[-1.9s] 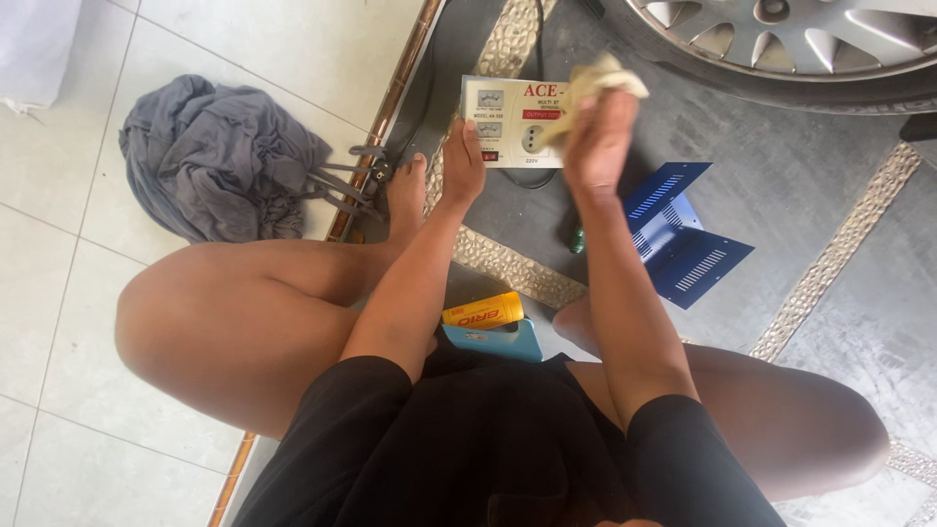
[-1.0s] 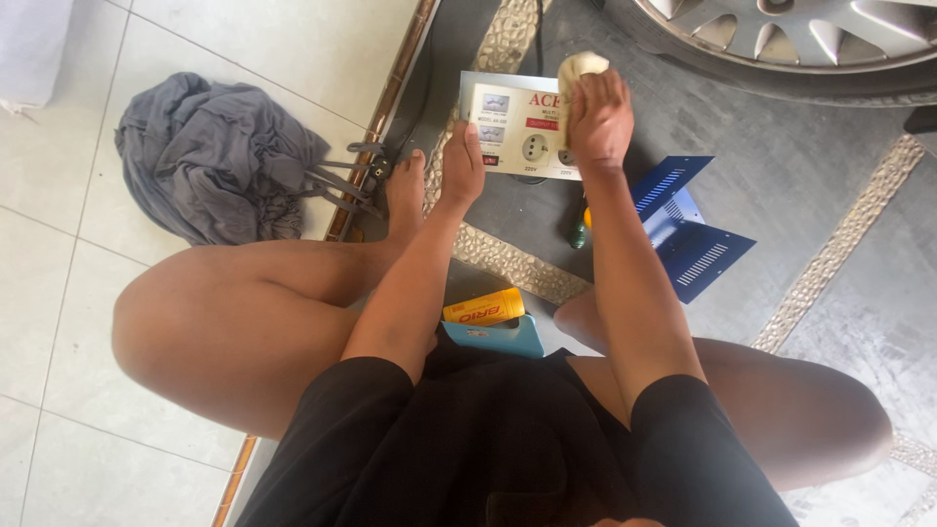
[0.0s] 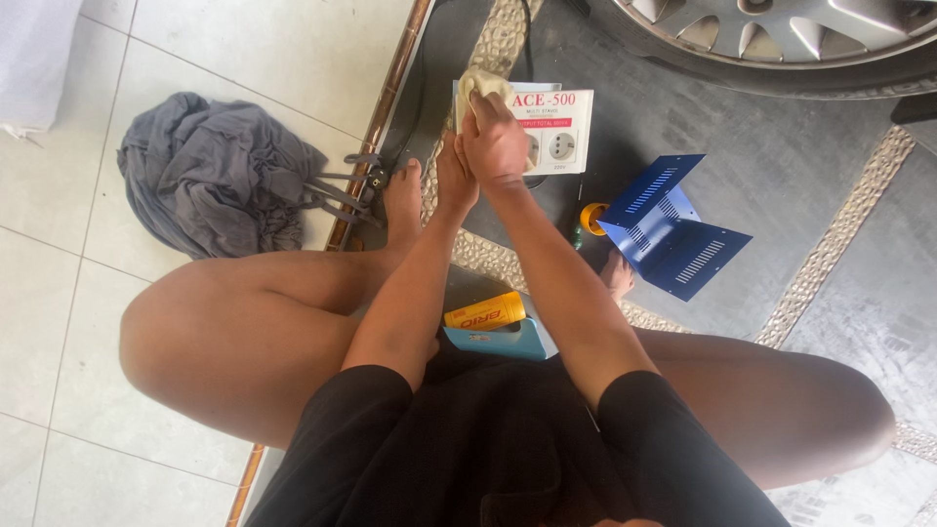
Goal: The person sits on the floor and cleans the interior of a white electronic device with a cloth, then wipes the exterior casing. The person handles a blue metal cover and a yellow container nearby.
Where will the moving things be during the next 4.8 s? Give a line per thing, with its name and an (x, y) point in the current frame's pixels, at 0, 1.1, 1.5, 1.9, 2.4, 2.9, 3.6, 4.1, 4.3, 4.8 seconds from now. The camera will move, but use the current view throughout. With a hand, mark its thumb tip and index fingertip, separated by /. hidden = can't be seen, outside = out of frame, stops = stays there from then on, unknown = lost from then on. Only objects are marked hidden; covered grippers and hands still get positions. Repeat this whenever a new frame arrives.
beige cleaning cloth: (480, 95) (584, 152) (552, 151) (567, 182) (553, 200) (574, 201) (588, 199) (599, 197) stops
right hand: (475, 115)/(475, 98) (600, 149)/(600, 145) (556, 168)/(552, 154) (605, 174)/(603, 170) (560, 184)/(583, 166) (570, 172)/(577, 159) (580, 182)/(584, 87) (580, 191)/(580, 96) stops

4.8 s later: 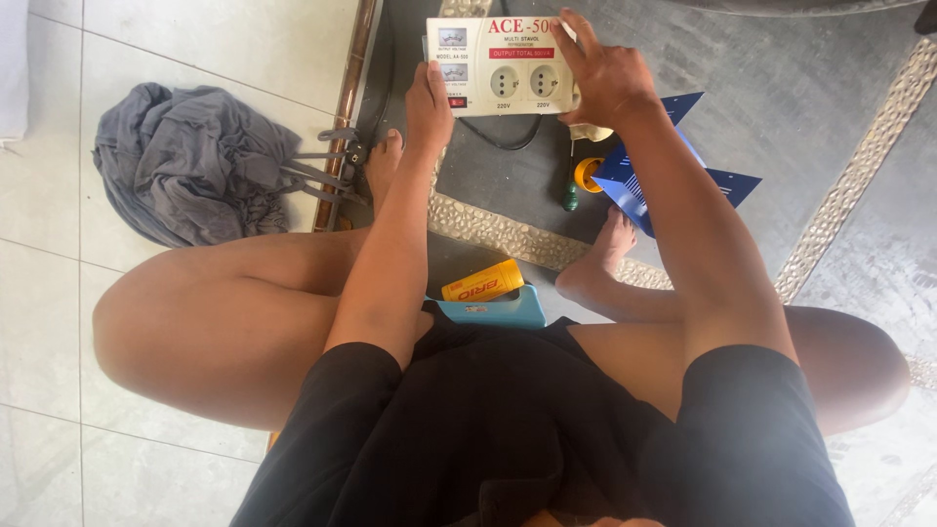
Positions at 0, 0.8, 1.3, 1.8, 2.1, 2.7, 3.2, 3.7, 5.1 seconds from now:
beige cleaning cloth: (589, 132) (536, 33) (474, 67) (584, 39) (499, 53) (470, 14) outside (537, 6) (515, 43)
right hand: (567, 130)/(558, 22) (527, 77)/(533, 43) (469, 106)/(455, 88) (617, 28)/(616, 14) (492, 90)/(486, 79) (476, 33)/(464, 21) (558, 4)/outside (546, 41)/(525, 36) (511, 82)/(493, 57)

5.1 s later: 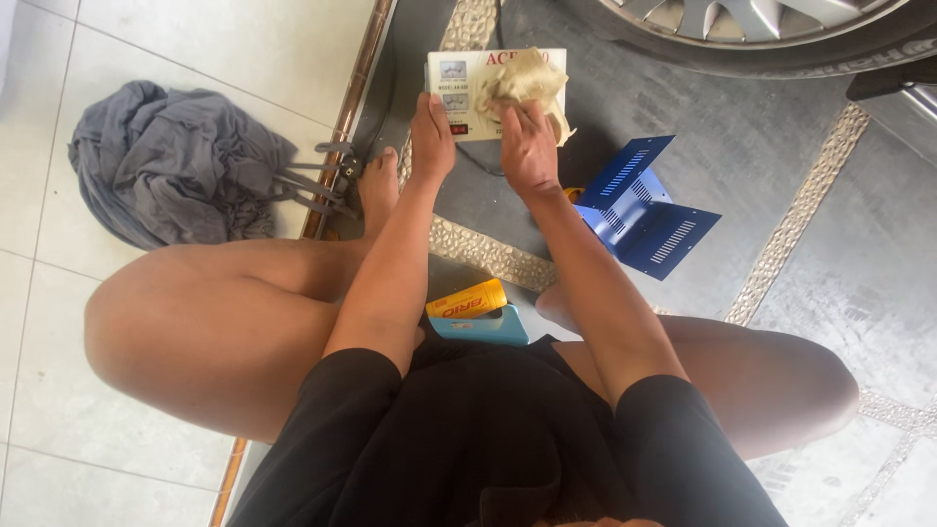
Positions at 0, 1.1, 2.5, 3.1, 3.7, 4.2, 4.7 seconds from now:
beige cleaning cloth: (524, 88) (514, 104) (536, 128) (532, 122) (527, 104) (528, 100) (509, 98)
right hand: (513, 121)/(499, 98) (495, 147)/(481, 125) (574, 116)/(569, 94) (529, 147)/(526, 140) (521, 123)/(518, 105) (522, 110)/(521, 96) (498, 125)/(492, 108)

